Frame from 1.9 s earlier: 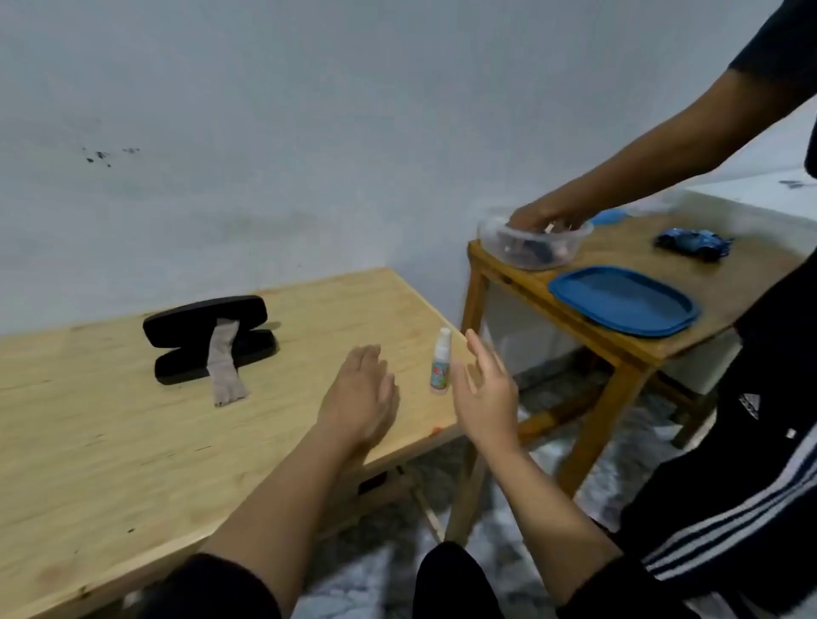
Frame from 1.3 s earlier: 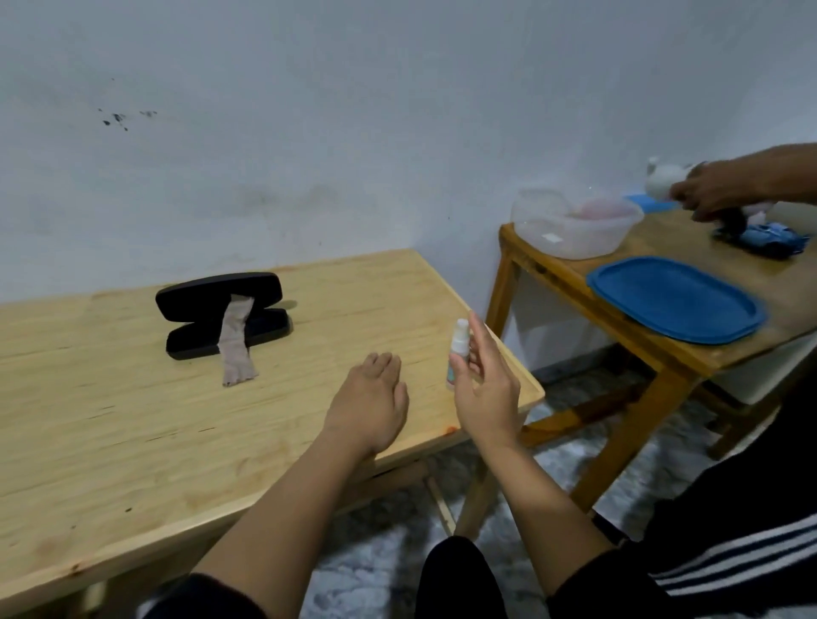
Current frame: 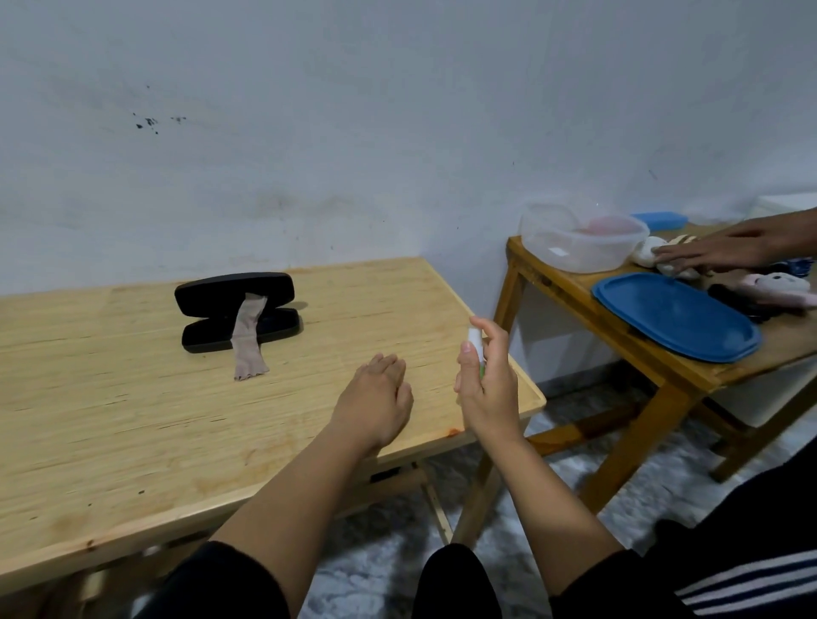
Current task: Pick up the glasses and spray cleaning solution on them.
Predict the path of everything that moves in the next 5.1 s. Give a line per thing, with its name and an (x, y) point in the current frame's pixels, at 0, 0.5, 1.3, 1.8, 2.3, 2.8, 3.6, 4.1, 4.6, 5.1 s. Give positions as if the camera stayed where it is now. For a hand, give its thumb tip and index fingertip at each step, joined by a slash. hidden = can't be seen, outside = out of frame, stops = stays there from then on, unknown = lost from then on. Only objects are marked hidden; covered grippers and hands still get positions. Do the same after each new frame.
small white spray bottle: (477, 356) (469, 360) (483, 359) (493, 351) (488, 339) (371, 309) (37, 387) (70, 372) (146, 375) (244, 341)
small clear bottle cap: (474, 333) (462, 334) (412, 329) (449, 379) (447, 387) stops
clear-framed glasses: hidden hidden hidden hidden hidden outside outside outside (54, 349) (175, 323)
left hand: (407, 378)/(403, 357) (462, 327)/(463, 324) (416, 326)/(419, 326) (451, 385)/(449, 366) (435, 376)/(422, 373) (231, 323)/(194, 304) outside outside outside (104, 317)/(112, 308)
right hand: (462, 341)/(463, 317) (452, 343)/(453, 317) (465, 341)/(462, 316) (478, 339)/(476, 319) (478, 328)/(475, 309) (360, 299)/(354, 278) (9, 382)/outside (46, 371)/(25, 346) (135, 380)/(104, 349) (225, 335)/(214, 309)

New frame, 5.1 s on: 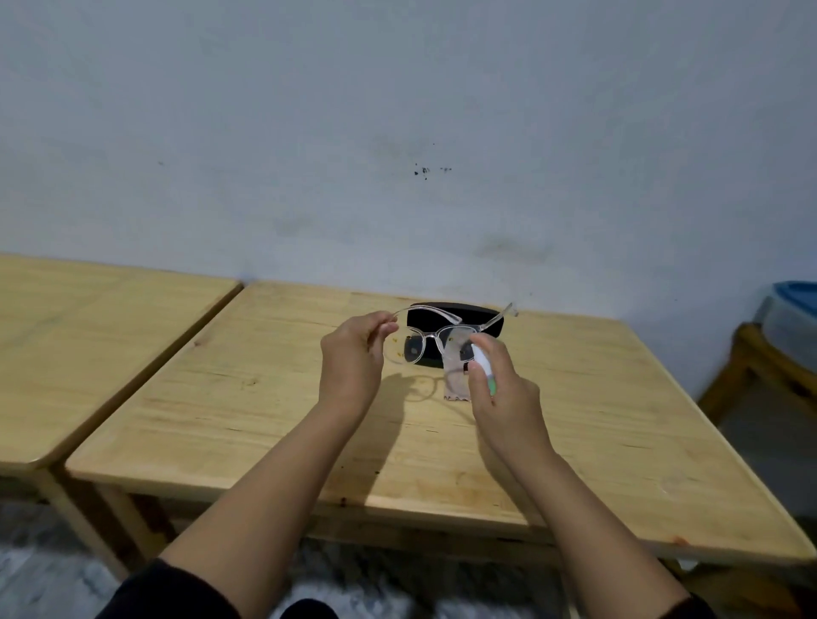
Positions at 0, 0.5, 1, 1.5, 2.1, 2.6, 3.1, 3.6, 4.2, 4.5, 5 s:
small white spray bottle: (486, 371) (483, 353) (448, 343) (475, 347) (497, 364) (450, 372) (500, 367) (561, 412) (645, 431) (731, 452) (739, 473)
clear-framed glasses: (433, 340) (430, 338) (438, 336) (434, 328) (439, 309) (455, 310) (426, 308) (461, 321) (506, 339) (523, 350) (537, 353)
left hand: (388, 322)/(391, 316) (385, 319)/(391, 313) (392, 317)/(398, 311) (381, 311)/(386, 304) (381, 294)/(390, 288) (393, 294)/(404, 289) (367, 294)/(376, 289) (404, 306)/(412, 300) (454, 319)/(460, 313) (471, 325)/(476, 319) (487, 329)/(491, 324)
right hand: (473, 362)/(466, 336) (476, 348)/(477, 334) (441, 342)/(439, 320) (464, 343)/(458, 320) (500, 320)/(495, 319) (450, 331)/(443, 330) (489, 361)/(496, 326) (557, 394)/(576, 354) (642, 414)/(658, 380) (740, 440)/(757, 406) (753, 457)/(766, 422)

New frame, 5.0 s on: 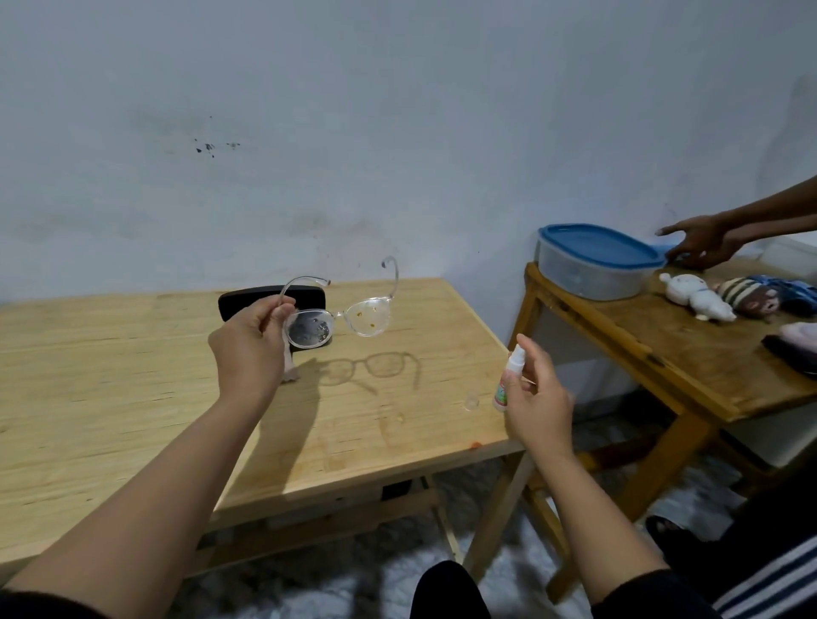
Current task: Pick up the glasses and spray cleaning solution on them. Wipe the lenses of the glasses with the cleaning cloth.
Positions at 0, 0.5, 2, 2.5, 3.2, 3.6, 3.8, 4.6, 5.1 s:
clear-framed glasses: (338, 318) (266, 307) (103, 358) (117, 359) (133, 360) (199, 368) (214, 366) (223, 363) (243, 357)
beige cleaning cloth: (288, 359) (288, 359) (277, 357) (269, 366) (254, 379) (243, 354) (247, 362) (258, 350) (275, 346)
left hand: (283, 304)/(290, 299) (200, 294)/(209, 289) (15, 357)/(28, 348) (33, 358)/(44, 348) (51, 359)/(62, 350) (132, 362)/(138, 351) (148, 361)/(155, 351) (157, 352)/(167, 341) (184, 352)/(192, 341)
right hand: (512, 363)/(518, 334) (414, 345)/(419, 316) (278, 340)/(265, 342) (268, 365)/(236, 356) (252, 381)/(248, 380) (248, 352)/(242, 350) (257, 354)/(251, 347) (268, 359)/(255, 345) (287, 340)/(286, 332)

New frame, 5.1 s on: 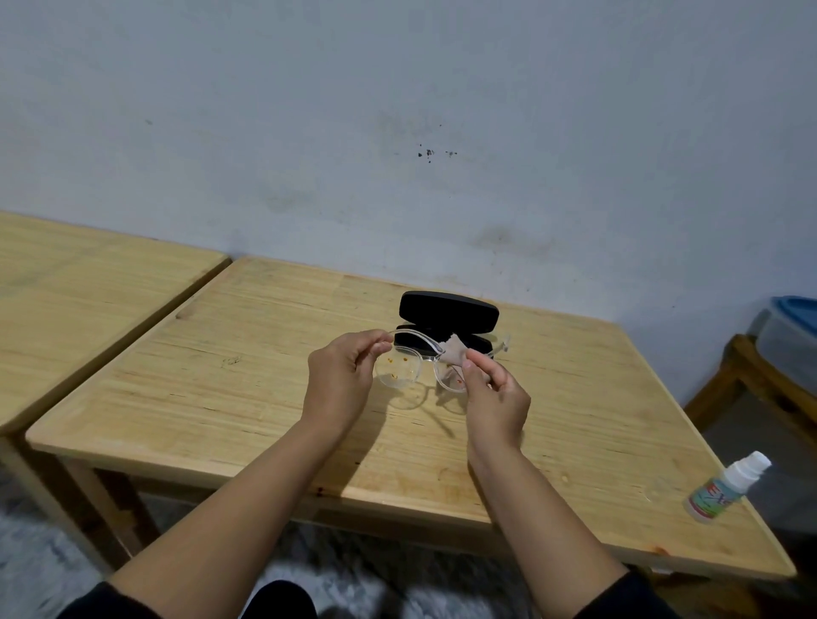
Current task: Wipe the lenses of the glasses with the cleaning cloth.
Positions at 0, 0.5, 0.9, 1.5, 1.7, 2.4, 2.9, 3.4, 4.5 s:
clear-framed glasses: (429, 362) (426, 369) (418, 366) (448, 355) (445, 357) (454, 354) (457, 360) (462, 352) (456, 353)
beige cleaning cloth: (452, 357) (428, 391) (436, 396) (456, 350) (459, 361) (477, 352) (470, 353) (491, 349) (480, 349)
left hand: (382, 343)/(390, 335) (386, 343)/(392, 339) (375, 334)/(383, 332) (398, 346)/(407, 343) (395, 340)/(404, 337) (402, 340)/(411, 342) stops
right hand: (469, 357)/(468, 349) (437, 387)/(434, 375) (448, 394)/(442, 385) (463, 357)/(463, 347) (465, 362)/(468, 356) (491, 358)/(487, 346) (466, 362)/(471, 347) (501, 360)/(504, 339) (474, 351)/(473, 340)

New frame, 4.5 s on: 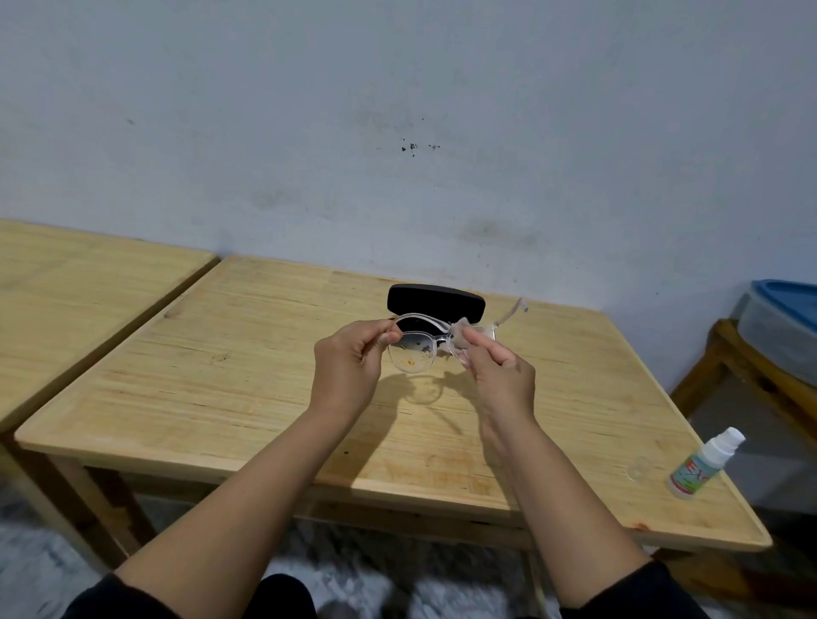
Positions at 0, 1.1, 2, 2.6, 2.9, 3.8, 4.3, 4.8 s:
clear-framed glasses: (440, 342) (443, 340) (438, 339) (447, 340) (449, 341) (451, 346) (446, 341) (453, 356)
beige cleaning cloth: (465, 338) (421, 361) (410, 359) (420, 356) (419, 356) (409, 365) (437, 360) (411, 380)
left hand: (390, 333)/(397, 330) (392, 332)/(400, 329) (386, 328)/(395, 327) (395, 336)/(403, 344) (395, 334)/(405, 338) (396, 337)/(409, 341) (397, 341)/(407, 346) (397, 341)/(407, 348)
right hand: (459, 340)/(458, 329) (430, 368)/(429, 353) (416, 356)/(417, 342) (426, 352)/(432, 352) (428, 349)/(426, 343) (414, 355)/(404, 347) (442, 373)/(441, 346) (416, 363)/(412, 351)

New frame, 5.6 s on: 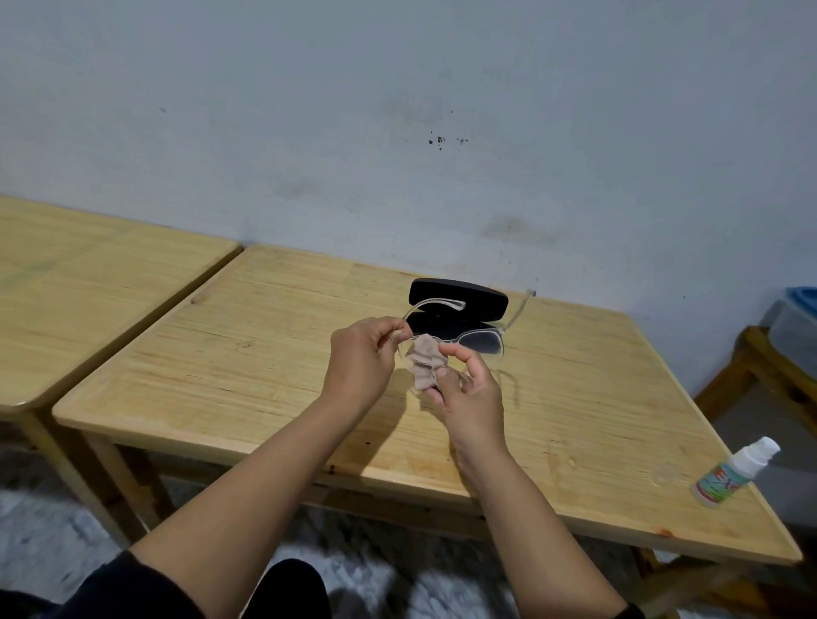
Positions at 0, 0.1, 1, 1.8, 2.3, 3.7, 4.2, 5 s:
clear-framed glasses: (453, 340) (457, 345) (474, 354) (478, 329) (461, 338) (462, 321) (466, 335) (455, 336)
beige cleaning cloth: (425, 361) (426, 360) (433, 369) (445, 346) (427, 346) (430, 348) (437, 343) (417, 368)
left hand: (398, 329)/(410, 341) (403, 335)/(414, 345) (422, 341)/(431, 357) (429, 338)/(440, 340) (408, 331)/(420, 339) (414, 335)/(426, 337) (415, 340)/(426, 345) (399, 327)/(410, 337)
right hand: (438, 369)/(432, 347) (442, 368)/(433, 349) (442, 354)/(433, 342) (454, 349)/(455, 332) (443, 357)/(441, 344) (436, 344)/(427, 334) (446, 352)/(450, 338) (428, 356)/(418, 352)

